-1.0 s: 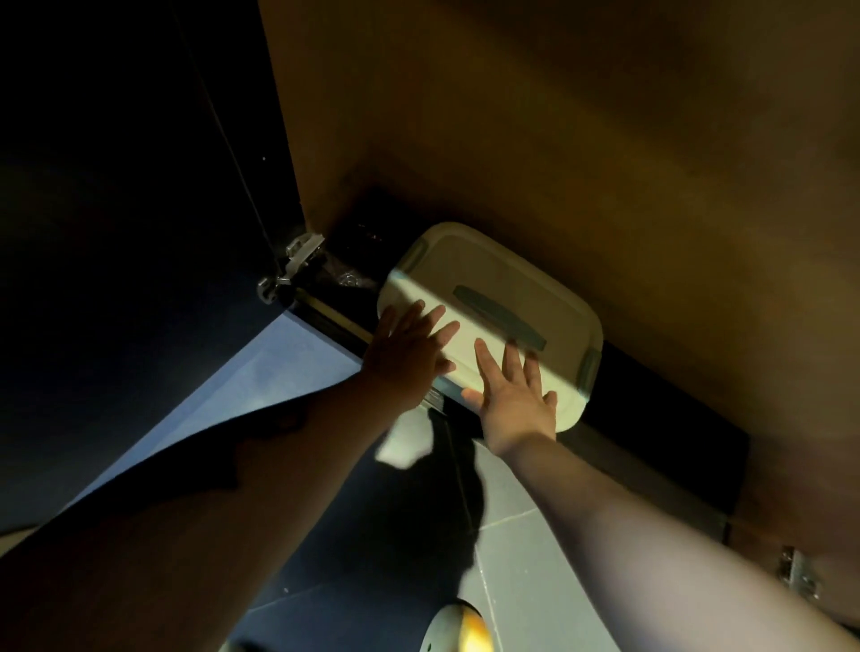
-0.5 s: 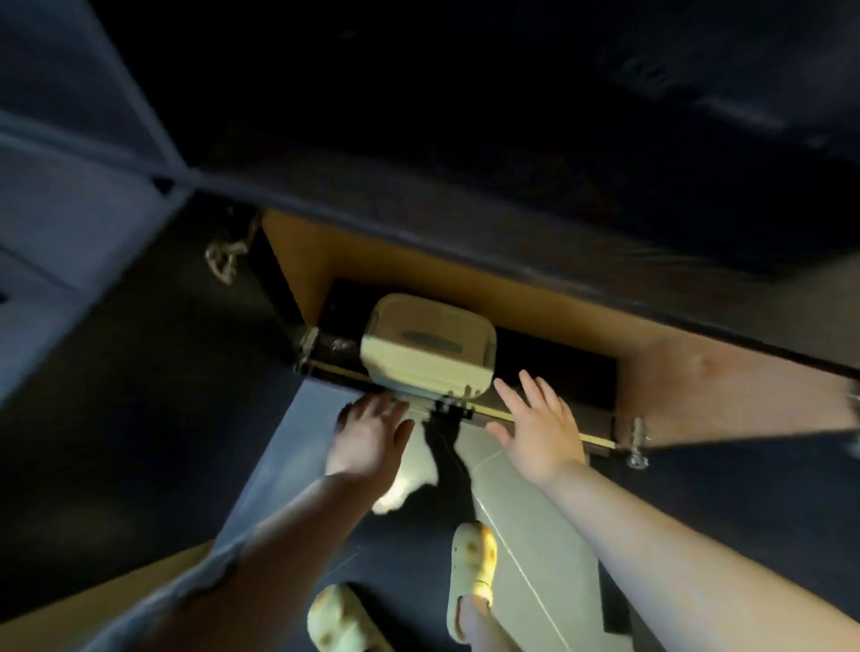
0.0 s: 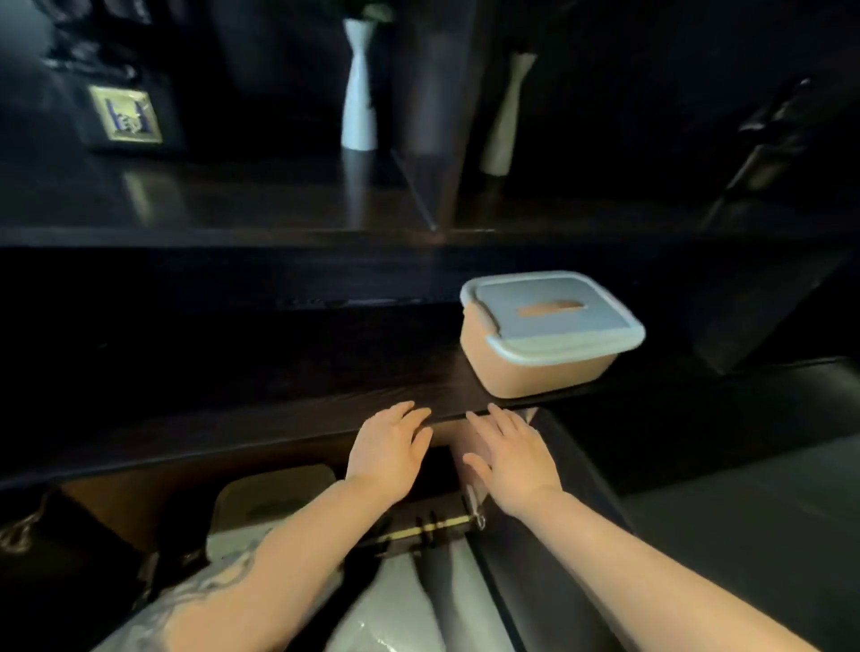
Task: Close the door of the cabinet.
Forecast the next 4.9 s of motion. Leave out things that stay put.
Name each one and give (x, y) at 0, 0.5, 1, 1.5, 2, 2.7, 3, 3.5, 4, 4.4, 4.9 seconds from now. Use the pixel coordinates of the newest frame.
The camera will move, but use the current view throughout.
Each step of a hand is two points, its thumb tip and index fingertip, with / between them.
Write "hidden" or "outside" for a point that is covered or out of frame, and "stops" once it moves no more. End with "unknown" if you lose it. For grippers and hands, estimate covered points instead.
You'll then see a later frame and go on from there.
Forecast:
orange storage box with white lid: (548, 329) (566, 321) (556, 324) (526, 349) (421, 449) (415, 549) (418, 533) (404, 512) (395, 497) (399, 488) (399, 488)
left hand: (428, 425)/(428, 401) (519, 338)/(504, 322) (484, 329)/(482, 301) (433, 351)/(425, 318) (338, 478)/(279, 427) (364, 597)/(337, 563) (378, 577)/(353, 540) (371, 534)/(350, 507) (385, 532)/(387, 508) (379, 545)/(372, 528) outside/(104, 632)
right hand: (465, 448)/(470, 405) (586, 331)/(584, 311) (586, 313)/(588, 296) (557, 350)/(579, 317) (464, 454)/(504, 390) (452, 552)/(470, 504) (451, 535)/(459, 495) (427, 519)/(443, 490) (407, 526)/(401, 503) (409, 533)/(403, 511) (243, 604)/(216, 563)

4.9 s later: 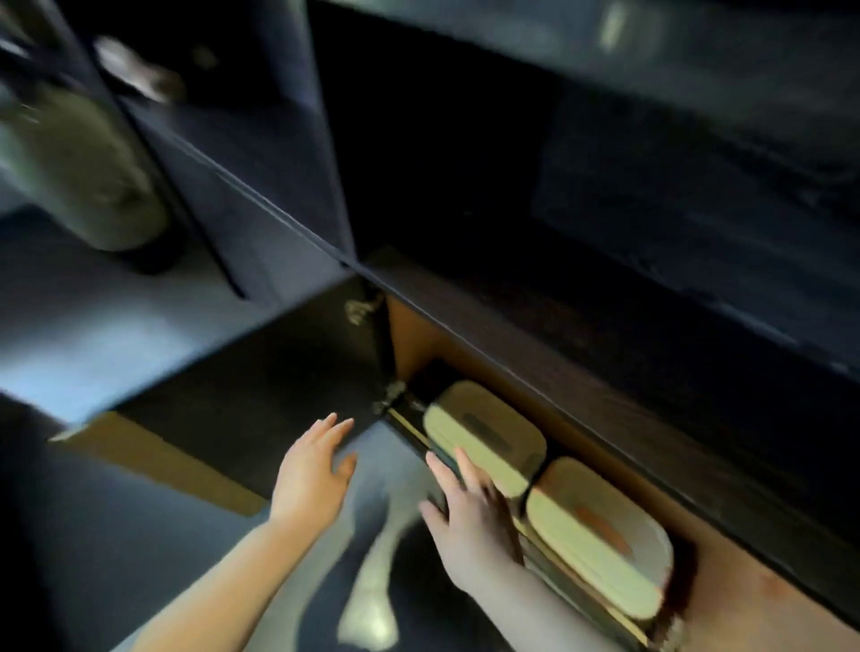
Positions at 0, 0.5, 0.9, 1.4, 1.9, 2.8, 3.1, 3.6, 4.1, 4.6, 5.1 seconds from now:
dark cabinet door with edge strip: (242, 403) (219, 382) (220, 391) (347, 432) (414, 387) (433, 390) stops
plain dark cabinet door: outside outside outside outside outside outside outside outside outside (695, 624) (674, 601)
left hand: (351, 454)/(349, 415) (69, 424)/(69, 401) (97, 432)/(93, 428) (328, 559)/(336, 497) (484, 514)/(498, 445) (526, 522)/(534, 481) outside outside outside (545, 484)/(538, 519) (567, 467)/(560, 474)
right hand: (421, 496)/(427, 443) (125, 397)/(139, 353) (141, 411)/(156, 377) (326, 483)/(318, 442) (501, 457)/(473, 402) (579, 605)/(625, 541) outside outside outside (560, 537)/(613, 504) (580, 548)/(616, 484)

